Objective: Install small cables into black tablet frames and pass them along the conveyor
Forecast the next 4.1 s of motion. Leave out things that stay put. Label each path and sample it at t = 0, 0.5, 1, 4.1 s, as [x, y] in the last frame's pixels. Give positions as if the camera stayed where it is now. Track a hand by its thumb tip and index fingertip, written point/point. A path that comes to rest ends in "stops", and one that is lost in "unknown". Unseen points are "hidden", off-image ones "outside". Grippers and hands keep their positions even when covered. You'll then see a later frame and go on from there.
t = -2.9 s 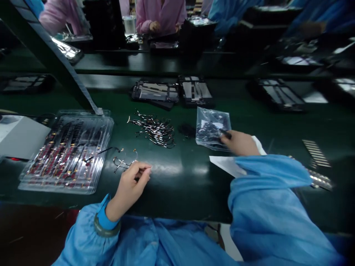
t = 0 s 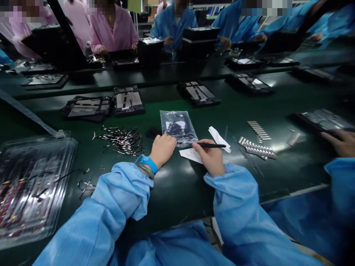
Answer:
black pen-like tool: [210, 146] [212, 146] [211, 146] [180, 165]
left hand: [175, 143]/[173, 145] [178, 145]/[175, 147] [178, 145]/[175, 147] [55, 192]/[54, 192]
right hand: [193, 143]/[197, 143] [195, 144]/[198, 144] [195, 143]/[197, 143] [162, 167]/[169, 166]

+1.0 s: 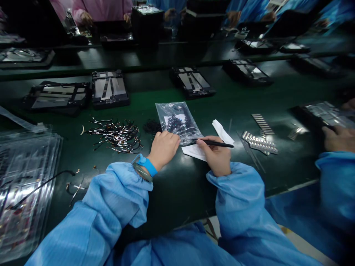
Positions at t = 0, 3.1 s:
black pen-like tool: [216, 143] [186, 169]
left hand: [180, 141]/[176, 143] [36, 202]/[35, 201]
right hand: [198, 139]/[200, 139] [165, 171]/[171, 168]

